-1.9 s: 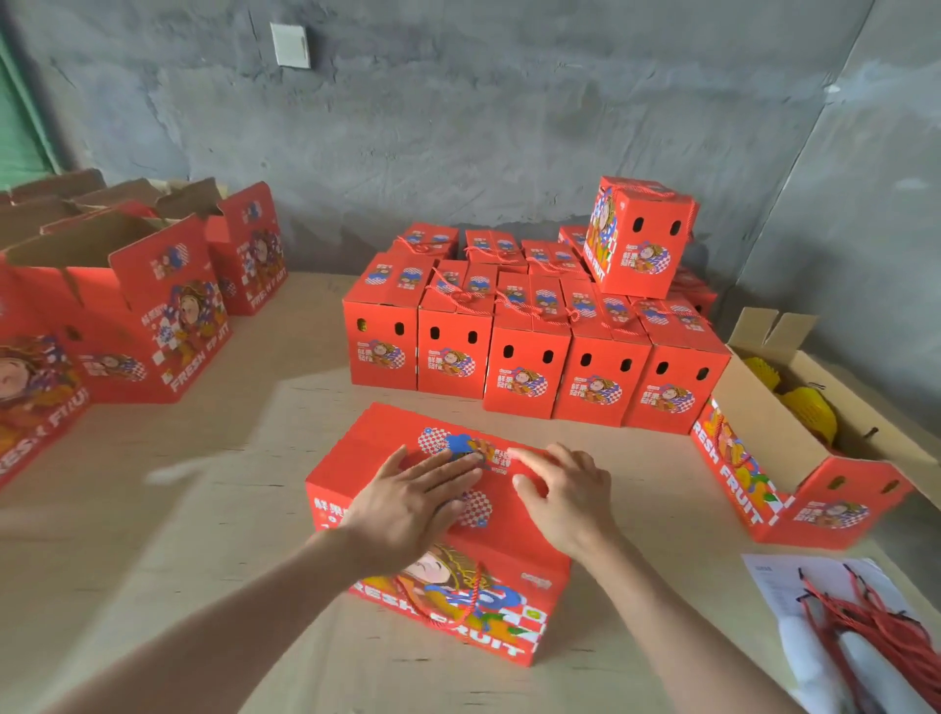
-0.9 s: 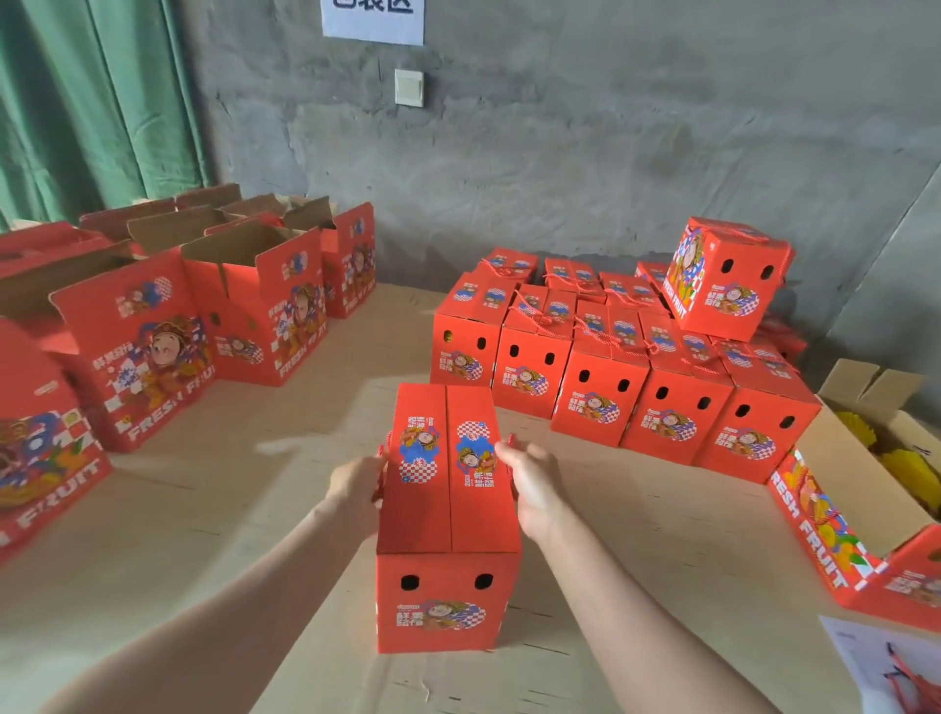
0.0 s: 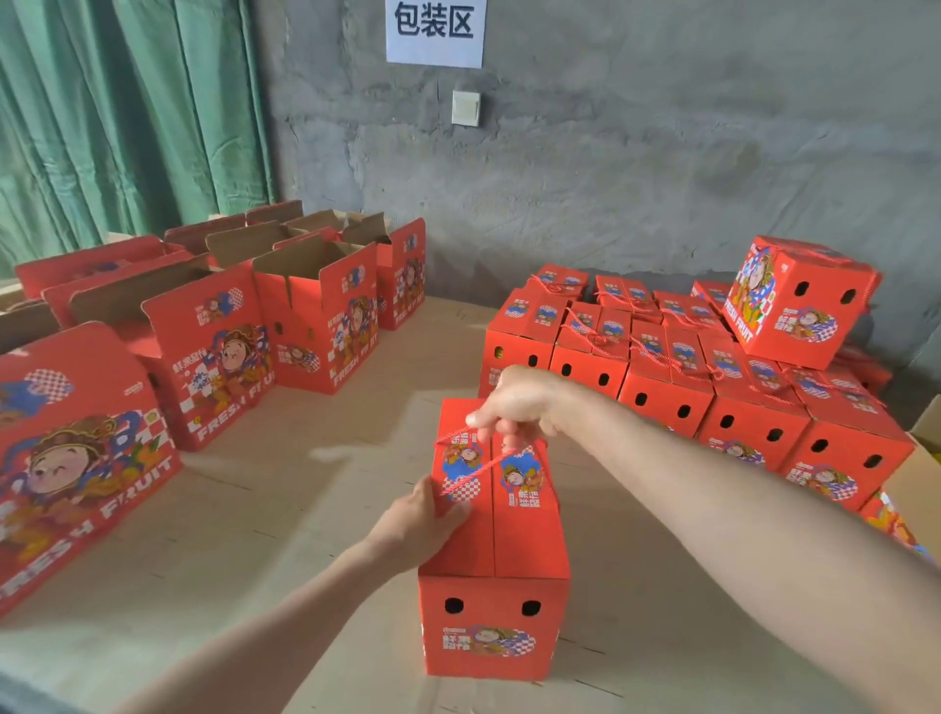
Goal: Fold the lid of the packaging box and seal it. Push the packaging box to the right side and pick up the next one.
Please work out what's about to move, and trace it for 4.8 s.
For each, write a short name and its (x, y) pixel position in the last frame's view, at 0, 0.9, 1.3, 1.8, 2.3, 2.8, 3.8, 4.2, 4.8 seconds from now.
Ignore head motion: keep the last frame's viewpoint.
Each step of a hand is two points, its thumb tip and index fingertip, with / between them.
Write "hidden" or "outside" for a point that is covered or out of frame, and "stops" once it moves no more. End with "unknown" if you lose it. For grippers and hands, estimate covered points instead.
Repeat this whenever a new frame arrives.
left hand: (467, 497)/(441, 483) (317, 395)/(311, 378) (306, 388)/(321, 377) (291, 419)/(299, 394) (321, 376)/(335, 386) (385, 331)/(401, 335) (387, 368)/(390, 377) unknown
right hand: (469, 413)/(481, 425) (341, 282)/(324, 282) (341, 301)/(331, 308) (321, 442)/(318, 400) (336, 456)/(348, 396) (407, 357)/(408, 320) (465, 311)/(473, 294) (388, 329)/(392, 314) (334, 288)/(331, 289)

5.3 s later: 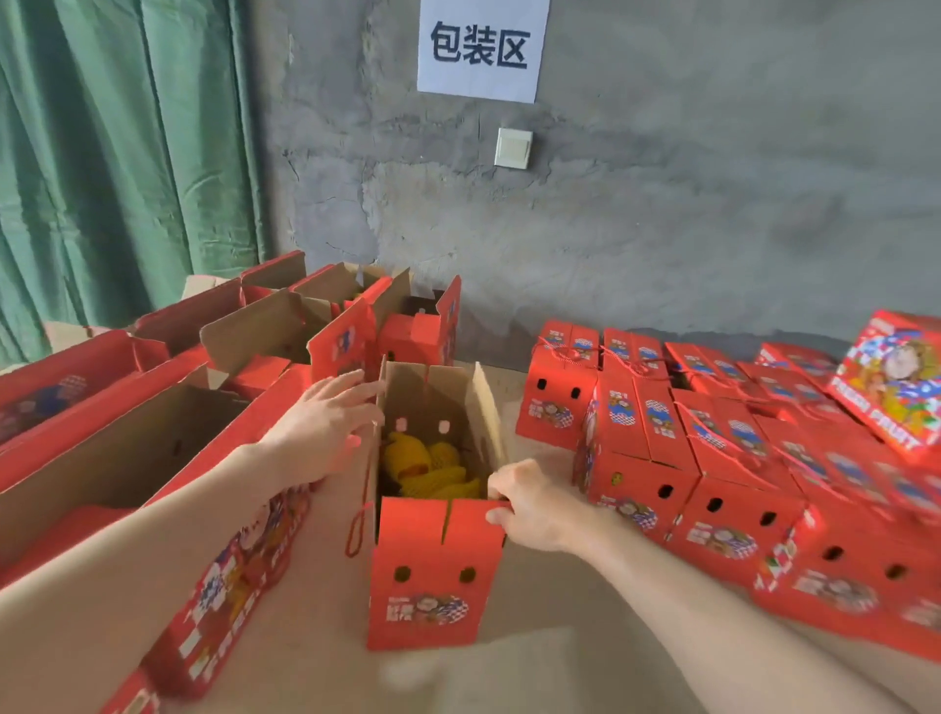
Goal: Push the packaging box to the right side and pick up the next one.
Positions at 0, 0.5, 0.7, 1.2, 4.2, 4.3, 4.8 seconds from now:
left hand: (363, 428)/(394, 407) (565, 572)/(554, 568) (589, 590)/(567, 599) (628, 696)/outside outside outside outside
right hand: (486, 511)/(494, 513) (604, 652)/(613, 604) (649, 656)/(675, 678) outside outside outside outside

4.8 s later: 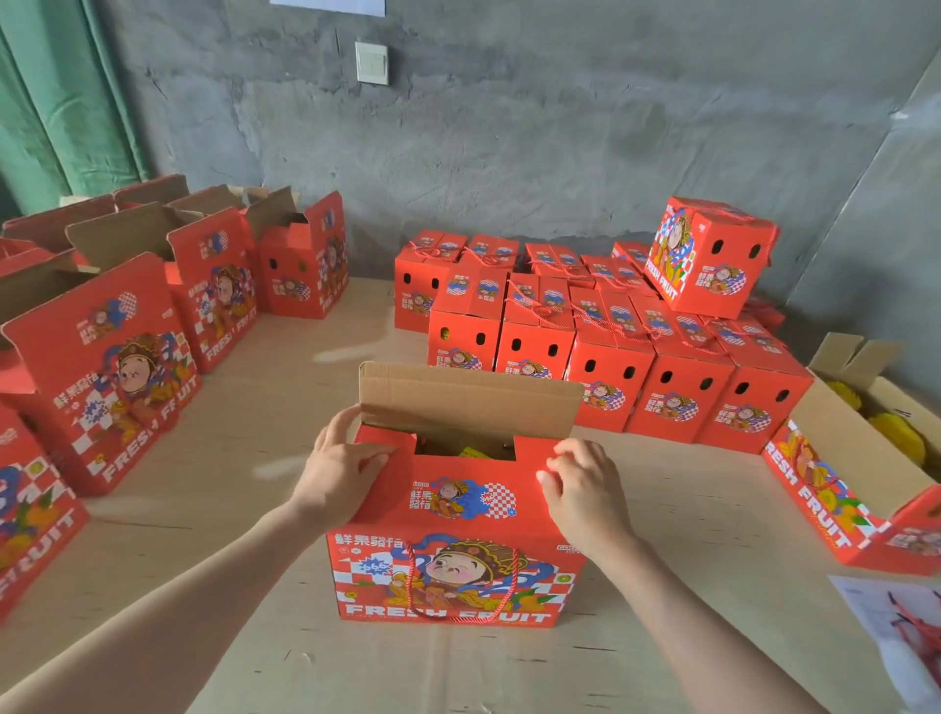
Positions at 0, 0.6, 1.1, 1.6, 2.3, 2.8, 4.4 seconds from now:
left hand: (382, 457)/(392, 451) (464, 544)/(447, 447) (463, 542)/(449, 446) (467, 542)/(448, 450) (443, 447)/(430, 455) (400, 402)/(390, 411) (391, 448)/(380, 399)
right hand: (539, 471)/(549, 467) (467, 547)/(491, 453) (464, 543)/(489, 462) (464, 541)/(497, 471) (499, 457)/(515, 470) (530, 434)/(537, 450) (539, 457)/(547, 426)

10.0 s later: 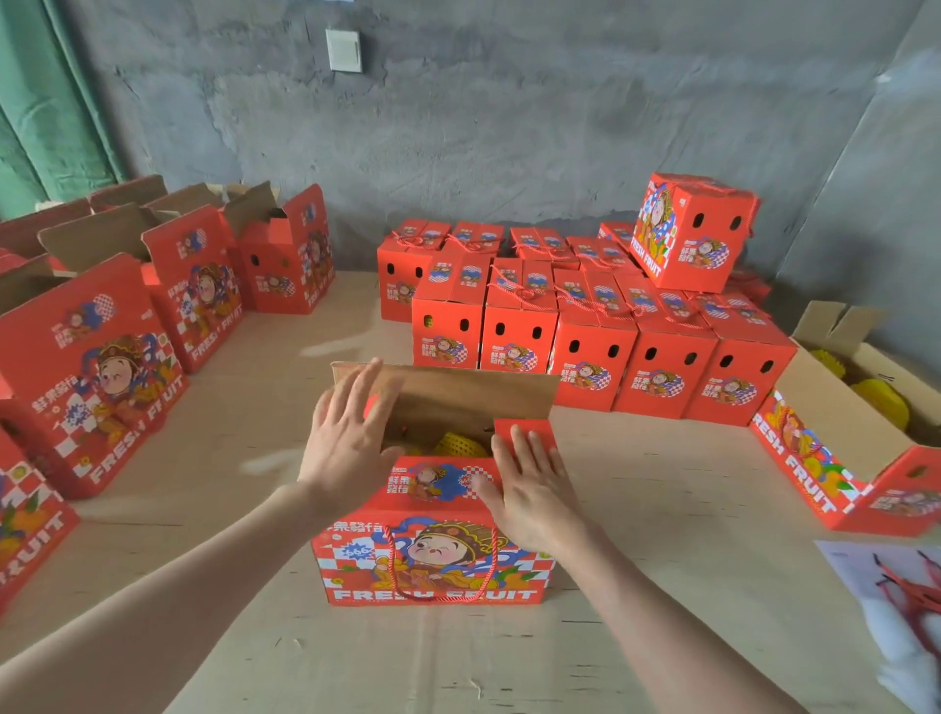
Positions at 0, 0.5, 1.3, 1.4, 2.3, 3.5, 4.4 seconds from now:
left hand: (397, 445)/(392, 372) (376, 376)/(378, 372) (368, 437)/(361, 411) (393, 453)/(361, 428) (394, 444)/(405, 396) (408, 441)/(427, 399) (409, 428)/(427, 401)
right hand: (478, 468)/(497, 426) (511, 448)/(519, 445) (498, 436)/(521, 395) (482, 440)/(501, 424) (495, 443)/(475, 409) (471, 443)/(456, 410) (541, 448)/(511, 415)

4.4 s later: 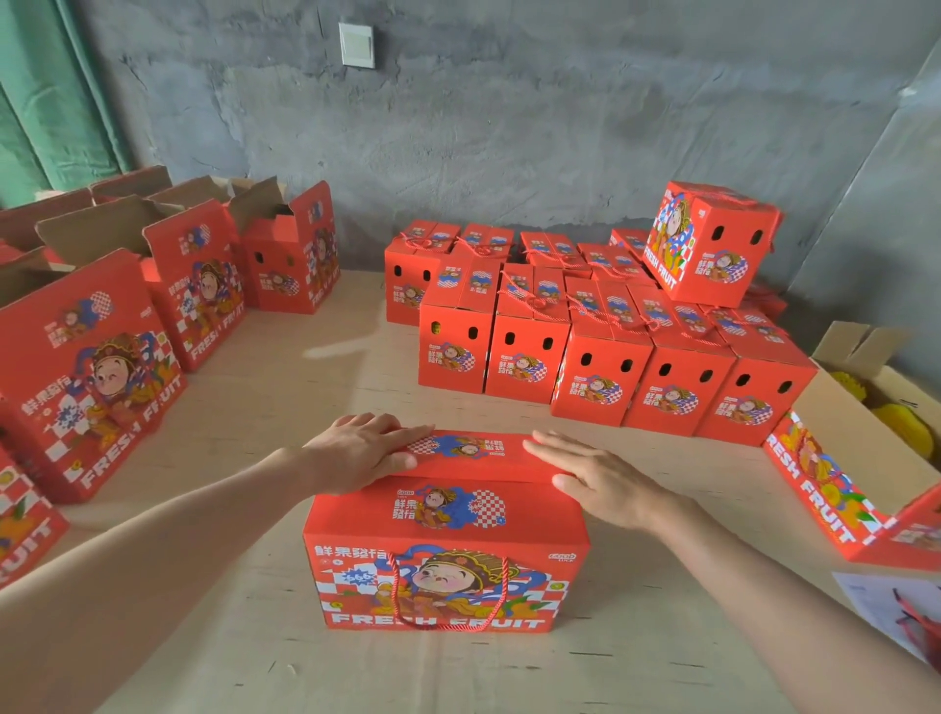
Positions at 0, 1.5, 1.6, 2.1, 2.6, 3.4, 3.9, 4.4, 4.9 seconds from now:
left hand: (418, 450)/(435, 417) (359, 441)/(365, 468) (358, 441)/(363, 468) (361, 442)/(373, 469) (352, 447)/(355, 471) (349, 449)/(330, 471) (346, 447)/(329, 469) (350, 464)/(367, 437) (316, 465)/(348, 444)
right hand: (554, 472)/(524, 435) (488, 453)/(476, 429) (488, 453)/(476, 429) (433, 459)/(438, 423) (427, 462)/(416, 427) (434, 461)/(417, 429) (431, 461)/(417, 427) (431, 460)/(418, 428) (443, 463)/(418, 426)

